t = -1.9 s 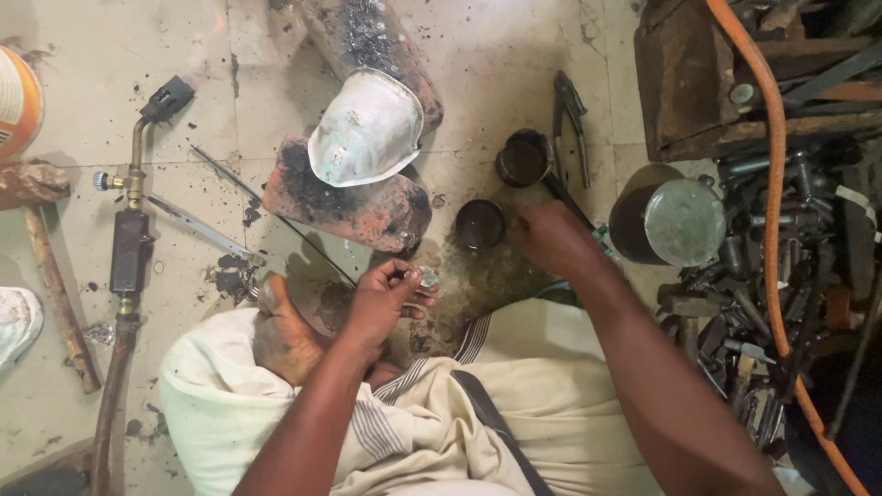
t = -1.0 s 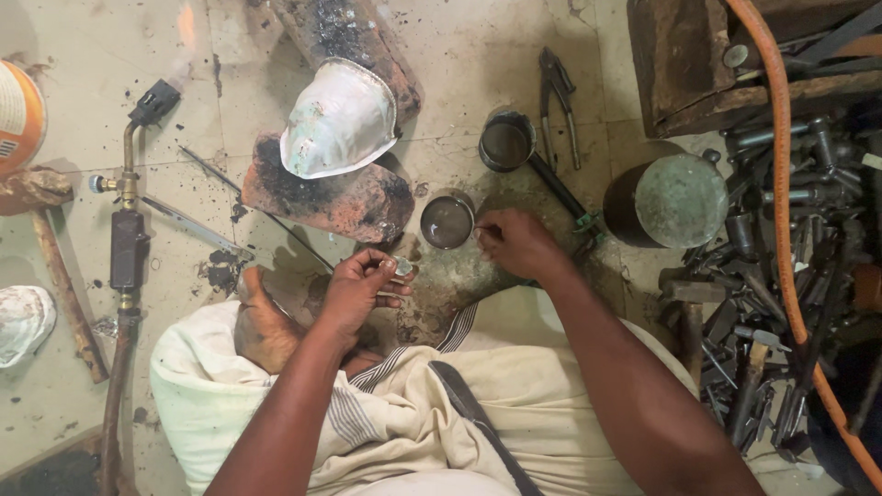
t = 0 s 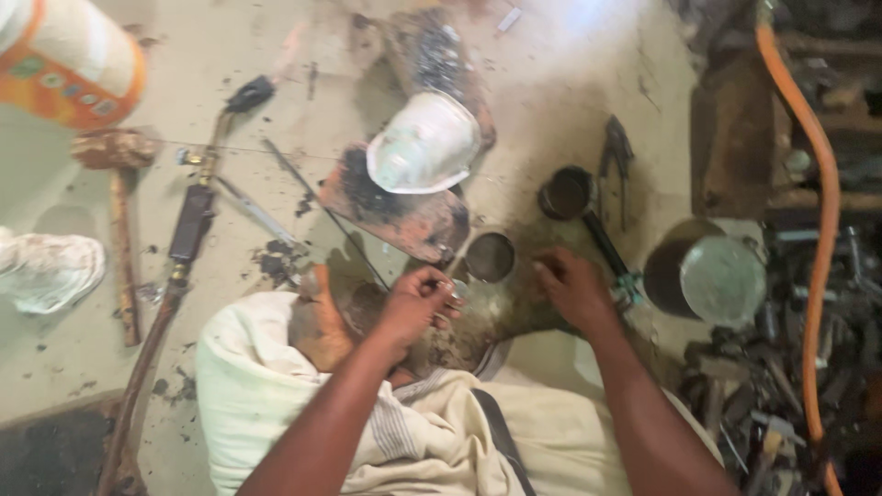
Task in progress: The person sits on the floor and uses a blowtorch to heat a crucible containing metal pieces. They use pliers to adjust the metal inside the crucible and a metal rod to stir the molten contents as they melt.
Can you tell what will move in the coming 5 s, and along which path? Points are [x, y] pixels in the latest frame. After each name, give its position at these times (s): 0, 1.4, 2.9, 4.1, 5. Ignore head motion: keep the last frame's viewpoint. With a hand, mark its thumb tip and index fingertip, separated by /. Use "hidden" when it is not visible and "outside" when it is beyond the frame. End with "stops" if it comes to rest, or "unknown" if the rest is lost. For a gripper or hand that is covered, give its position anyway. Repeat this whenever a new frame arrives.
red-handled metal shears: [502, 444] [502, 444] [529, 406] [518, 389] [524, 394]
small silver metal piece: [456, 289] [470, 285] [495, 277] [497, 273] [506, 286]
left hand: [449, 285]/[450, 286] [457, 285]/[462, 286] [489, 271]/[485, 278] [481, 271]/[478, 276] [497, 280]/[491, 287]
right hand: [537, 269]/[535, 259] outside [530, 487]/[539, 464] [520, 463]/[523, 437] [520, 476]/[521, 450]

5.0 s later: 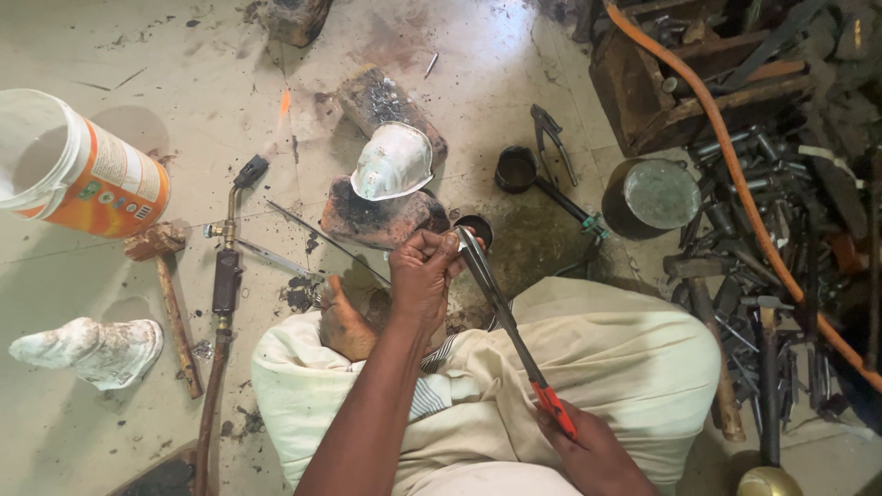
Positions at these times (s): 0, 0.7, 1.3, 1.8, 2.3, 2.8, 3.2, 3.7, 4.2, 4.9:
red-handled metal shears: [517, 342] [518, 345] [520, 340] [521, 345] [514, 346] [515, 352] [514, 347] [503, 347] [503, 353] [495, 352]
small silver metal piece: [462, 240] [466, 243] [464, 233] [462, 233] [467, 243] [464, 244] [466, 245] [462, 250] [460, 251] [453, 256]
left hand: [453, 237]/[450, 244] [460, 237]/[456, 245] [453, 234]/[456, 236] [453, 234]/[455, 241] [461, 242]/[459, 247] [454, 248]/[453, 253] [458, 242]/[454, 250] [455, 247]/[449, 256] [453, 244]/[451, 253] [445, 252]/[443, 260]
right hand: [541, 426]/[538, 405] [547, 433]/[557, 432] [536, 417]/[532, 397] [541, 427]/[532, 398] [529, 416]/[526, 400] [544, 433]/[547, 416] [537, 432]/[533, 399] [520, 419]/[522, 406] [520, 426]/[514, 411] [509, 415]/[513, 411]

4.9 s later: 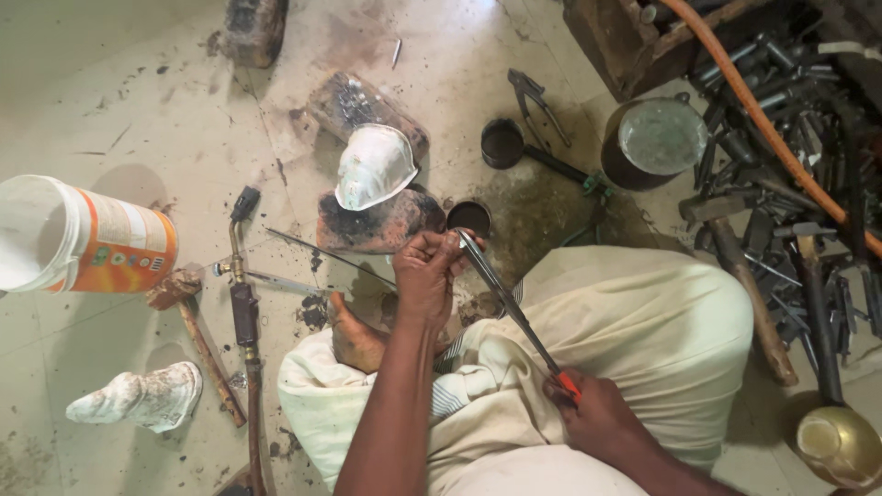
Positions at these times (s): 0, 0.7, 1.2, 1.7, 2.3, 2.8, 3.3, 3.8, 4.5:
red-handled metal shears: [524, 328] [584, 371] [575, 344] [536, 315] [544, 323] [530, 313] [527, 309] [531, 313] [518, 301]
small silver metal piece: [462, 241] [431, 238] [459, 237] [460, 234] [462, 230] [455, 223] [464, 221] [458, 220] hidden
left hand: [453, 238]/[452, 247] [426, 236]/[428, 241] [437, 226]/[442, 230] [437, 221]/[443, 225] [443, 222]/[444, 225] [448, 218]/[452, 223] [456, 216]/[458, 223] [447, 216]/[454, 224] [433, 215]/[437, 219]
right hand: [547, 389]/[552, 383] [635, 447]/[651, 447] [615, 406]/[632, 439] [561, 360]/[554, 375] [583, 381]/[577, 393] [566, 360]/[555, 370] [561, 350]/[548, 362] [558, 351]/[549, 364] [579, 386]/[594, 312]

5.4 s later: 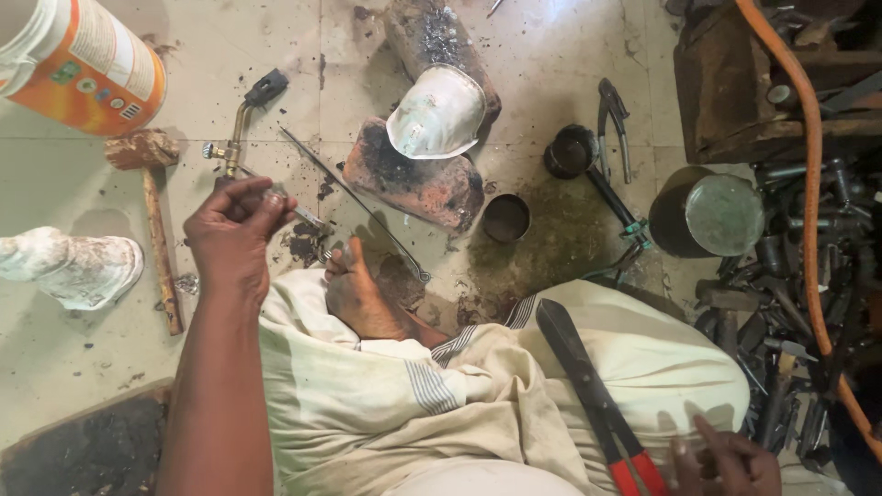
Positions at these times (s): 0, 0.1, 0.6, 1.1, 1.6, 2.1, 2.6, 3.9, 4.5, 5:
gas blowtorch: [232, 163] [232, 163] [232, 163] [232, 163] [227, 206] [193, 198] [157, 161] [306, 284] stops
steel tweezers: [309, 216] [309, 216] [309, 216] [309, 216] [309, 216] [309, 216] [309, 216] [473, 220] [531, 196] [491, 180]
left hand: [277, 195]/[268, 178] [289, 205]/[275, 184] [491, 349]/[503, 309] [200, 231]/[170, 211] [238, 242]/[205, 233] [326, 264]/[303, 259] [207, 270]/[198, 261] [327, 313]/[328, 307] [332, 307]/[332, 297] [330, 306]/[331, 297]
right hand: [676, 438]/[688, 414] [676, 433]/[691, 415] [504, 364]/[502, 334] [619, 264]/[624, 251] [603, 254]/[599, 246] [649, 267]/[646, 253] [484, 289]/[479, 269] [503, 236]/[493, 214] [561, 217]/[556, 202] [521, 203]/[515, 194]

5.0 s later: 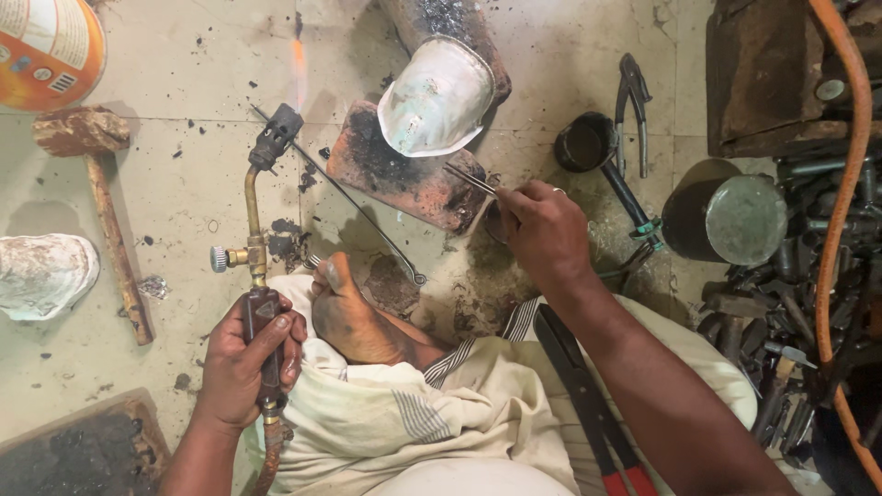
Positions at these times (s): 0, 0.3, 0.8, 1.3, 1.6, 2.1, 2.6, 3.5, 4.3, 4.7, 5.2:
steel tweezers: [471, 179] [469, 179] [528, 208] [541, 234] [542, 237] [517, 178] [435, 146] [454, 140] [535, 230] [536, 211] [535, 212]
right hand: [503, 203]/[497, 192] [501, 209]/[493, 193] [554, 226]/[553, 215] [557, 243]/[552, 235] [561, 247]/[557, 233] [563, 202]/[558, 190] [480, 158]/[472, 150] [500, 158]/[497, 141] [558, 237]/[553, 228] [562, 227]/[551, 222] [559, 223]/[556, 224]

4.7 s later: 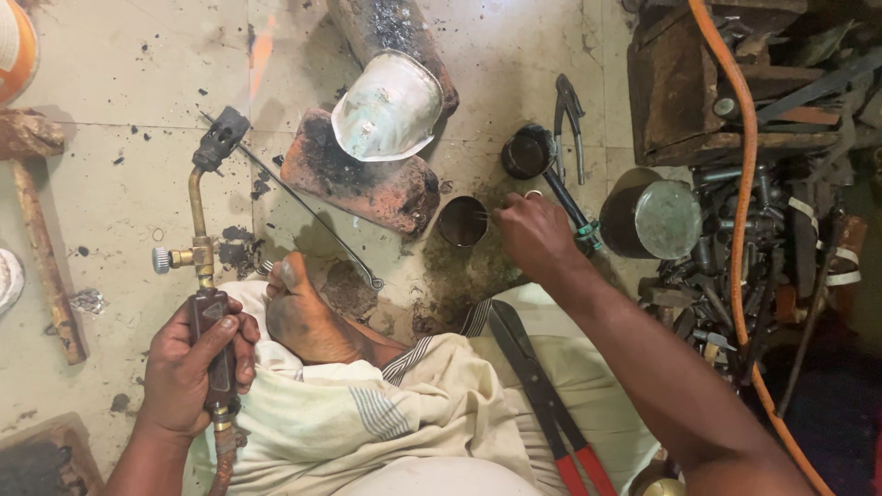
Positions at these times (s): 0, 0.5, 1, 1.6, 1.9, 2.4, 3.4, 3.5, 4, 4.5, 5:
steel tweezers: [484, 215] [483, 216] [494, 227] [483, 231] [498, 232] [471, 230] [490, 230] [481, 231] [388, 152] [374, 132] [372, 130]
right hand: [509, 229]/[499, 225] [505, 226]/[503, 226] [510, 234]/[507, 222] [500, 241]/[493, 229] [517, 245]/[513, 230] [493, 241]/[487, 235] [503, 248]/[504, 226] [506, 246]/[506, 229] [454, 174]/[432, 159] [422, 129]/[429, 130] [414, 116]/[428, 116]

